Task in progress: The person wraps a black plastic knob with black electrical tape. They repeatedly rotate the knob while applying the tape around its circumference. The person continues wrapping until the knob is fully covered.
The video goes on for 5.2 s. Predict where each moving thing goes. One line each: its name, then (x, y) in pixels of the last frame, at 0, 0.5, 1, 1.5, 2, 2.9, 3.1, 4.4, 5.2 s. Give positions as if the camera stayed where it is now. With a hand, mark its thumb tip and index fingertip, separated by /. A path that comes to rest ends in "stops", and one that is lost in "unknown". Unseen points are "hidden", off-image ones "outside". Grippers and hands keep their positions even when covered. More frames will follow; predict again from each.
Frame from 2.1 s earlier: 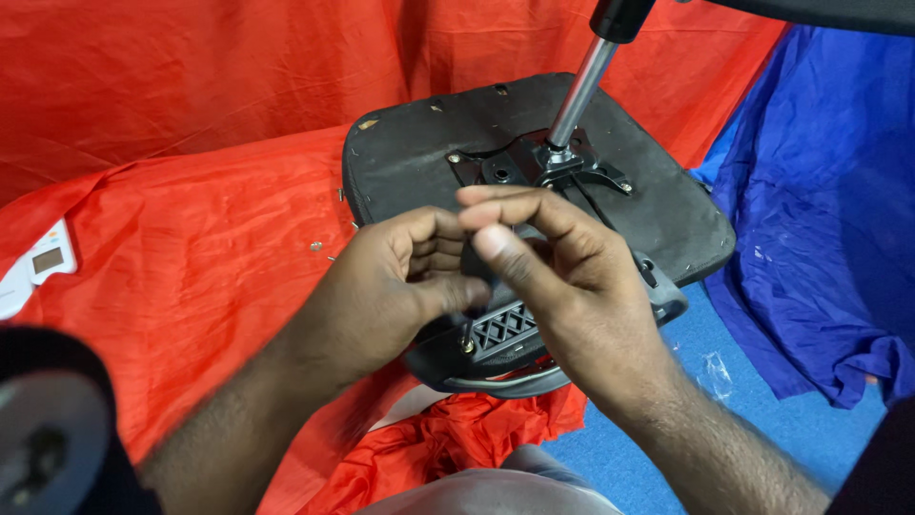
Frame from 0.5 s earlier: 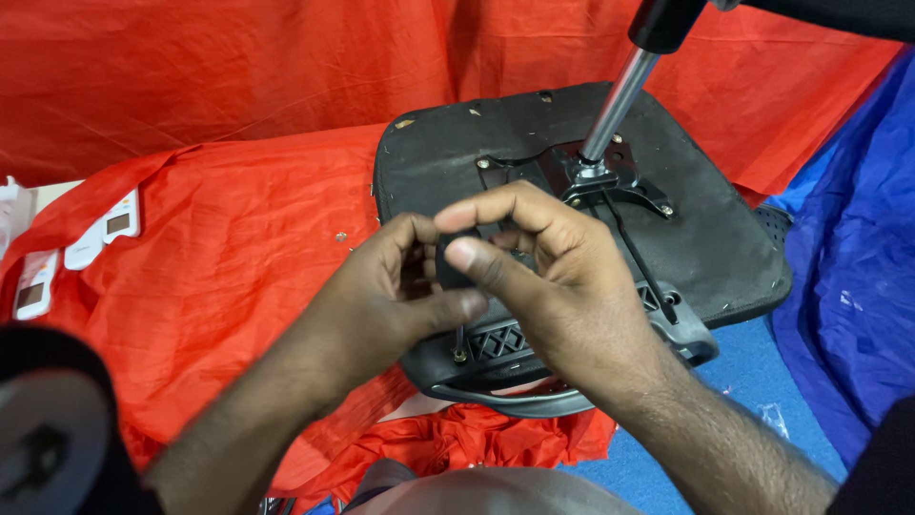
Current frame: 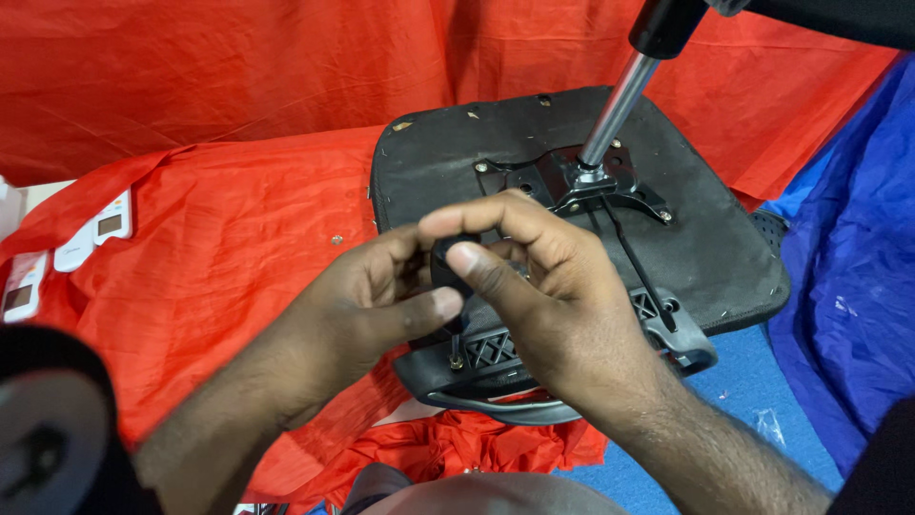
left hand: (450, 304)/(468, 253) (453, 302)/(470, 258) (453, 300)/(472, 256) (441, 305)/(463, 268) (443, 305)/(474, 263) (437, 299)/(467, 263) (445, 311)/(464, 275) (457, 319)/(471, 269) (449, 310)/(472, 262)
right hand: (457, 258)/(431, 236) (470, 248)/(443, 230) (464, 252)/(434, 230) (459, 247)/(428, 233) (451, 254)/(422, 231) (451, 253)/(429, 227) (430, 266)/(425, 236) (447, 256)/(440, 236) (470, 235)/(441, 233)

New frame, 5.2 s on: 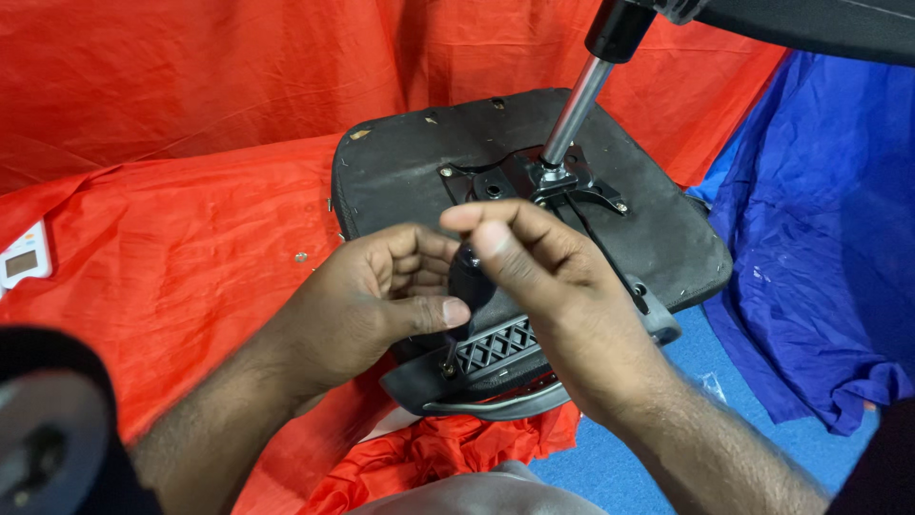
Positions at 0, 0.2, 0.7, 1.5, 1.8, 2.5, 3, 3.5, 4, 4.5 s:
left hand: (468, 309)/(479, 261) (470, 311)/(480, 260) (467, 302)/(488, 244) (476, 308)/(483, 268) (457, 299)/(487, 268) (470, 311)/(483, 253) (465, 308)/(485, 263) (460, 310)/(488, 259) (452, 319)/(477, 282) (457, 306)/(482, 267)
right hand: (491, 234)/(452, 235) (479, 240)/(456, 232) (486, 231)/(454, 226) (451, 269)/(453, 241) (488, 231)/(441, 234) (455, 253)/(451, 235) (456, 258)/(445, 234) (454, 267)/(442, 228) (438, 290)/(438, 239) (456, 275)/(446, 230)

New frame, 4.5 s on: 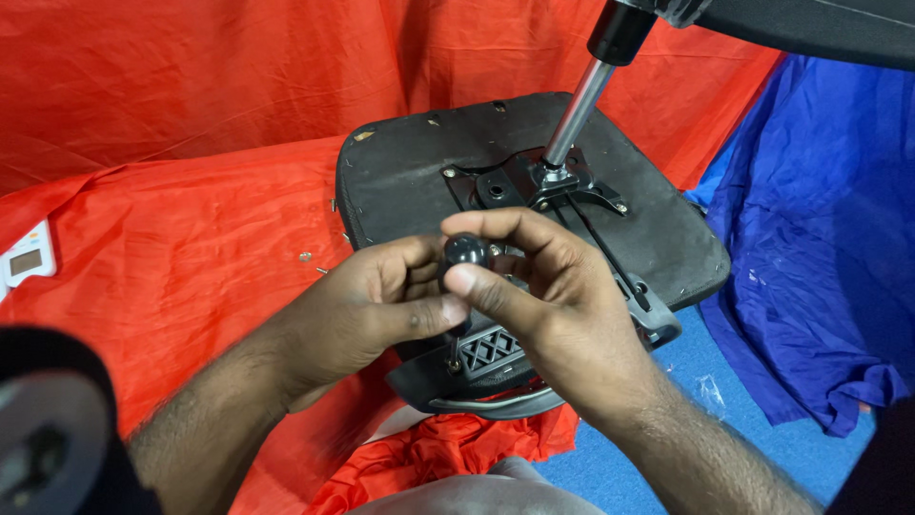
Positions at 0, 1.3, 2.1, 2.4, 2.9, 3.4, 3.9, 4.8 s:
right hand: (457, 277)/(448, 233) (441, 286)/(460, 239) (473, 273)/(453, 230) (467, 268)/(455, 238) (476, 266)/(461, 237) (474, 270)/(460, 242) (474, 266)/(459, 237) (459, 275)/(467, 235)

